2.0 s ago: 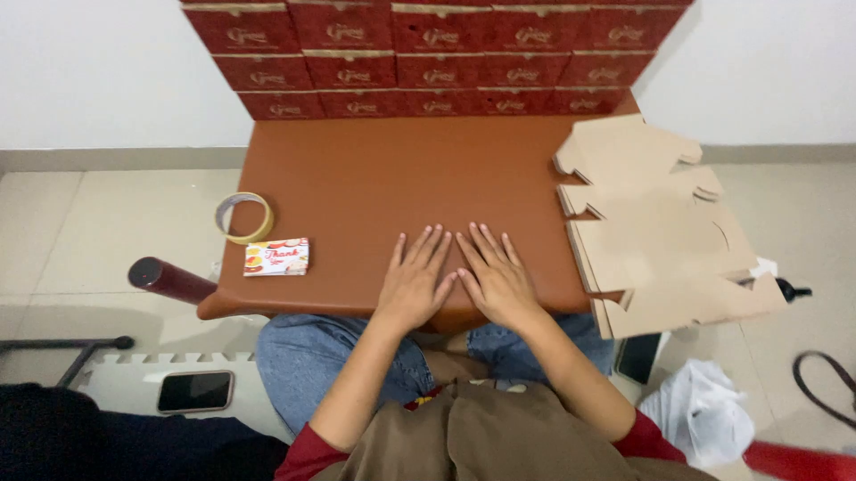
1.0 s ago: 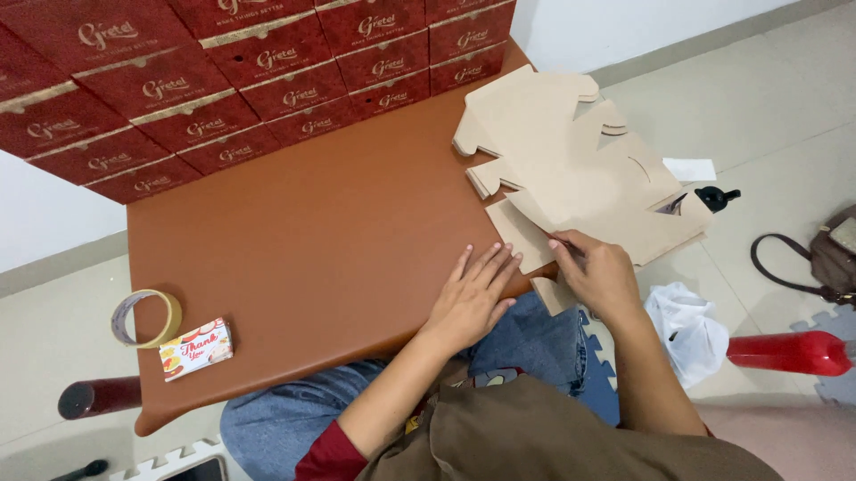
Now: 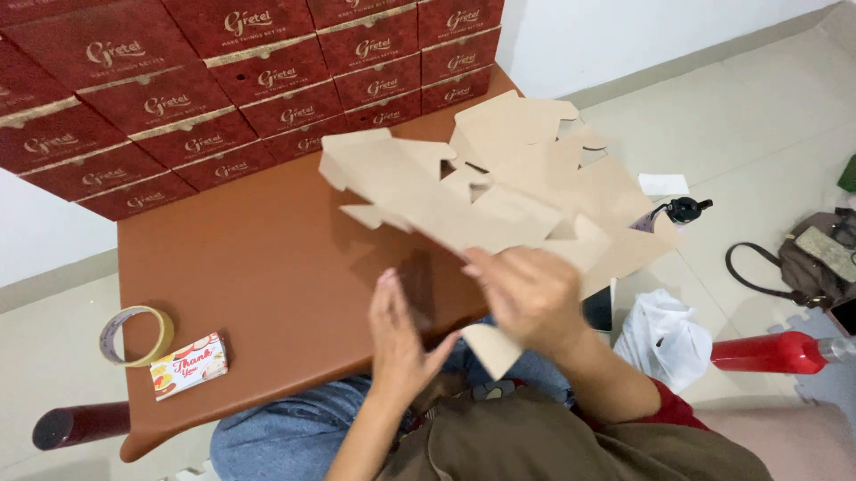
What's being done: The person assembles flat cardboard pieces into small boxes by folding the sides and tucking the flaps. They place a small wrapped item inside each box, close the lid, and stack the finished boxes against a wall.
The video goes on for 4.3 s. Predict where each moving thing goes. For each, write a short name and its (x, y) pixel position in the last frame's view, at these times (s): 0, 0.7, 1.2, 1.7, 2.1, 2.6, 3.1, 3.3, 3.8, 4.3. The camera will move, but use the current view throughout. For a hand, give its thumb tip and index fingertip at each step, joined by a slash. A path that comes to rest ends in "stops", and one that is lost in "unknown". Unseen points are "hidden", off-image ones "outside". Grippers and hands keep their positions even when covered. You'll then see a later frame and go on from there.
red and tan cardboard box blank: (461, 214) (366, 250) (360, 247) (361, 244) (366, 256) (363, 292) (361, 287) (361, 288) (363, 298) (354, 283)
left hand: (460, 331)/(395, 278) (339, 348)/(341, 355) (325, 338)/(311, 305) (356, 354)/(313, 299) (359, 374)/(340, 315) (302, 336)/(283, 332) (302, 319)/(280, 302) (280, 340)/(266, 319) (321, 366)/(297, 339) (355, 324)/(313, 280)
right hand: (469, 266)/(468, 253) (458, 306)/(445, 298) (402, 322)/(395, 279) (347, 380)/(330, 307) (442, 340)/(411, 278) (436, 280)/(444, 233) (365, 378)/(347, 315) (299, 403)/(284, 338) (425, 285)/(407, 261) (394, 313)/(382, 311)

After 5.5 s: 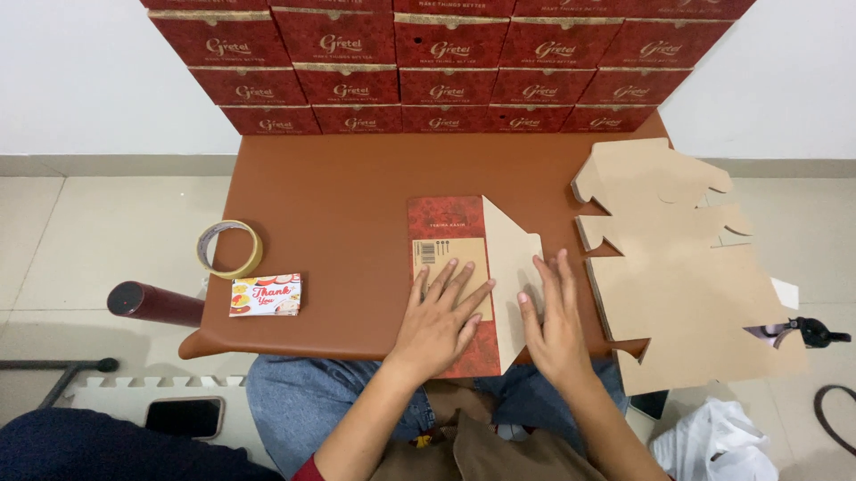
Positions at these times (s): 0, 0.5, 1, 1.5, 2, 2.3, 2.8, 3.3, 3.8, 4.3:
red and tan cardboard box blank: (471, 278) (467, 277) (465, 278) (471, 282) (479, 288) (431, 301) (433, 297) (429, 288) (448, 219) (452, 226)
left hand: (479, 319)/(493, 285) (480, 319)/(495, 285) (481, 320)/(494, 287) (506, 331)/(508, 311) (405, 317)/(409, 305) (400, 337)/(388, 289) (406, 346)/(389, 299) (405, 340)/(394, 297) (427, 298)/(433, 253) (404, 329)/(411, 333)
right hand: (525, 294)/(535, 257) (522, 299)/(521, 262) (505, 259)/(505, 224) (530, 327)/(547, 292) (591, 283)/(599, 276) (499, 377)/(503, 279) (429, 269)/(454, 229) (503, 338)/(506, 320) (522, 214)/(524, 177) (533, 324)/(520, 315)

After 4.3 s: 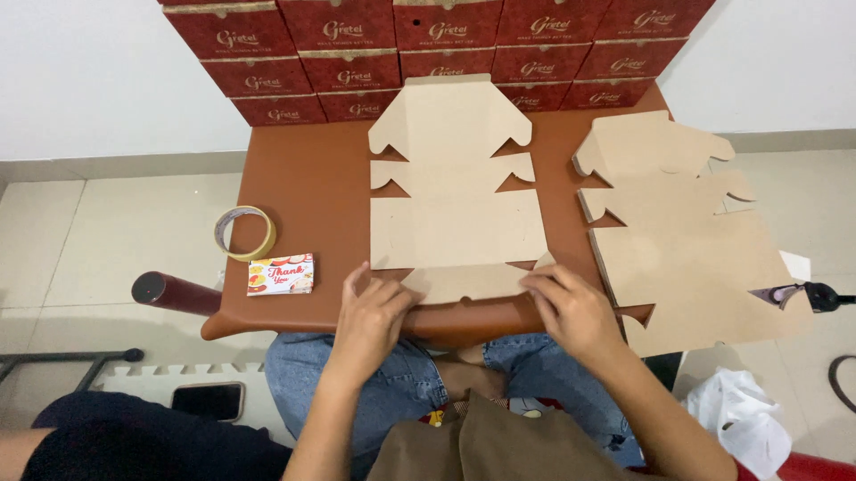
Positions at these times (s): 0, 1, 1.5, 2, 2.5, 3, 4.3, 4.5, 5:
left hand: (412, 301)/(418, 304) (492, 286)/(477, 239) (493, 286)/(481, 234) (495, 287)/(478, 250) (493, 287)/(477, 253) (490, 287)/(473, 262) (417, 285)/(419, 277) (428, 293)/(421, 277) (435, 298)/(376, 258)
right hand: (535, 292)/(523, 285) (502, 286)/(508, 273) (509, 287)/(493, 257) (483, 212)/(493, 193) (484, 215)/(479, 183) (482, 224)/(479, 199) (496, 280)/(496, 249) (495, 280)/(496, 248) (498, 280)/(483, 258)

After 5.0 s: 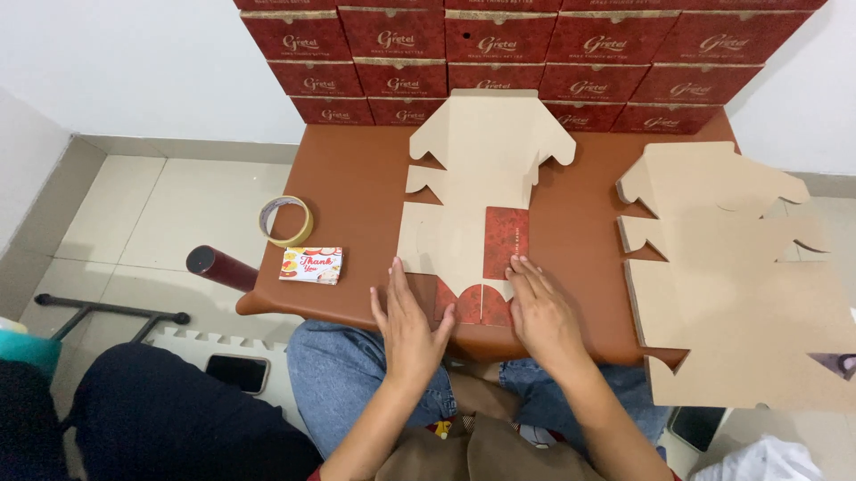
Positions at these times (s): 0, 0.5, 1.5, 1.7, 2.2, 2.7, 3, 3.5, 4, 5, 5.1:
red and tan cardboard box blank: (479, 208) (487, 208) (490, 207) (491, 208) (489, 207) (487, 238) (487, 241) (491, 238) (494, 234) (471, 234) (473, 234)
left hand: (452, 308)/(399, 261) (452, 304)/(434, 246) (469, 247)/(446, 196) (471, 248)/(447, 186) (482, 204)/(483, 167) (463, 233)/(470, 216) (458, 211)/(432, 186) (463, 201)/(464, 174) (482, 175)/(488, 158) (409, 218)/(393, 177) (411, 221)/(406, 168)
right hand: (519, 299)/(507, 275) (519, 298)/(498, 259) (516, 302)/(480, 275) (515, 302)/(480, 277) (518, 303)/(480, 279) (512, 326)/(490, 317) (548, 220)/(556, 212) (512, 195)/(518, 178) (522, 151)/(522, 143) (585, 326)/(587, 286) (571, 330)/(574, 291)

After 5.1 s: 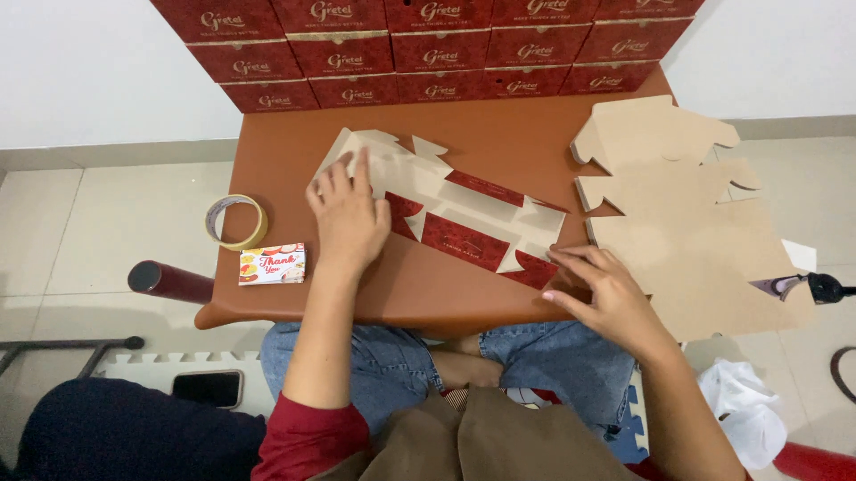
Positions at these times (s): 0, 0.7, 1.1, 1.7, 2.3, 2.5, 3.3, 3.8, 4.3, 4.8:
red and tan cardboard box blank: (441, 211) (428, 198) (424, 196) (474, 208) (455, 206) (453, 204) (459, 199) (455, 197) (447, 196) (456, 198)
left hand: (376, 205)/(363, 150) (463, 238)/(467, 238) (484, 253)/(480, 248) (418, 259)/(422, 266) (403, 288)/(396, 288) (395, 282)/(389, 287) (426, 263)/(415, 255) (433, 264)/(418, 266) (435, 265)/(421, 267) (449, 273)/(435, 276)
right hand: (548, 293)/(546, 255) (498, 255)/(498, 249) (514, 249)/(499, 244) (553, 308)/(542, 308) (429, 251)/(419, 239) (437, 251)/(442, 254) (520, 224)/(519, 196) (486, 234)/(478, 232) (472, 242)/(456, 239) (471, 243)/(466, 254)

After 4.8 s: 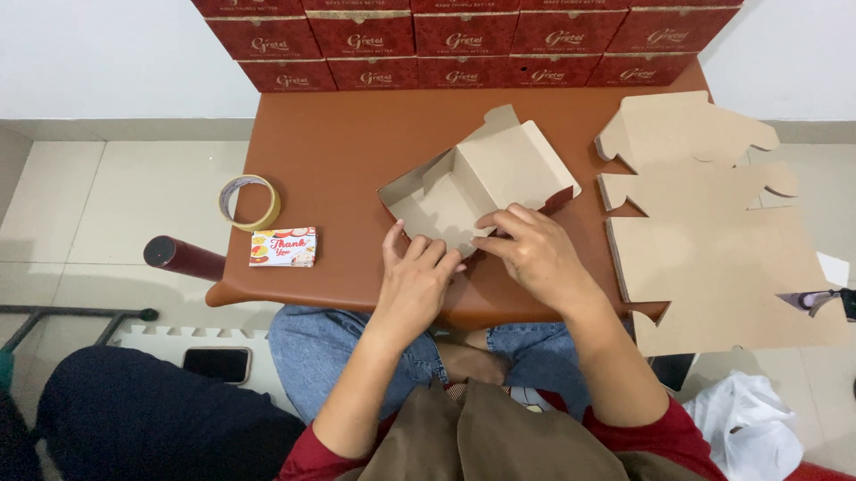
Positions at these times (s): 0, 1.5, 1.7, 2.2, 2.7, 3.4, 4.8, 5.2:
stack of Thank You cards: (284, 247) (284, 247) (284, 247) (284, 247) (284, 247) (284, 247) (265, 252) (270, 250)
left hand: (464, 266)/(449, 268) (442, 233)/(448, 234) (451, 241)/(463, 242) (453, 242)/(465, 246) (447, 270)/(445, 264) (258, 276)/(231, 250) (243, 261)/(223, 226) (252, 264)/(229, 227)
right hand: (488, 237)/(482, 248) (482, 265)/(482, 270) (480, 263)/(481, 268) (460, 262)/(463, 266) (548, 260)/(531, 253) (315, 275)/(305, 234) (280, 277)/(275, 237) (283, 271)/(281, 233)

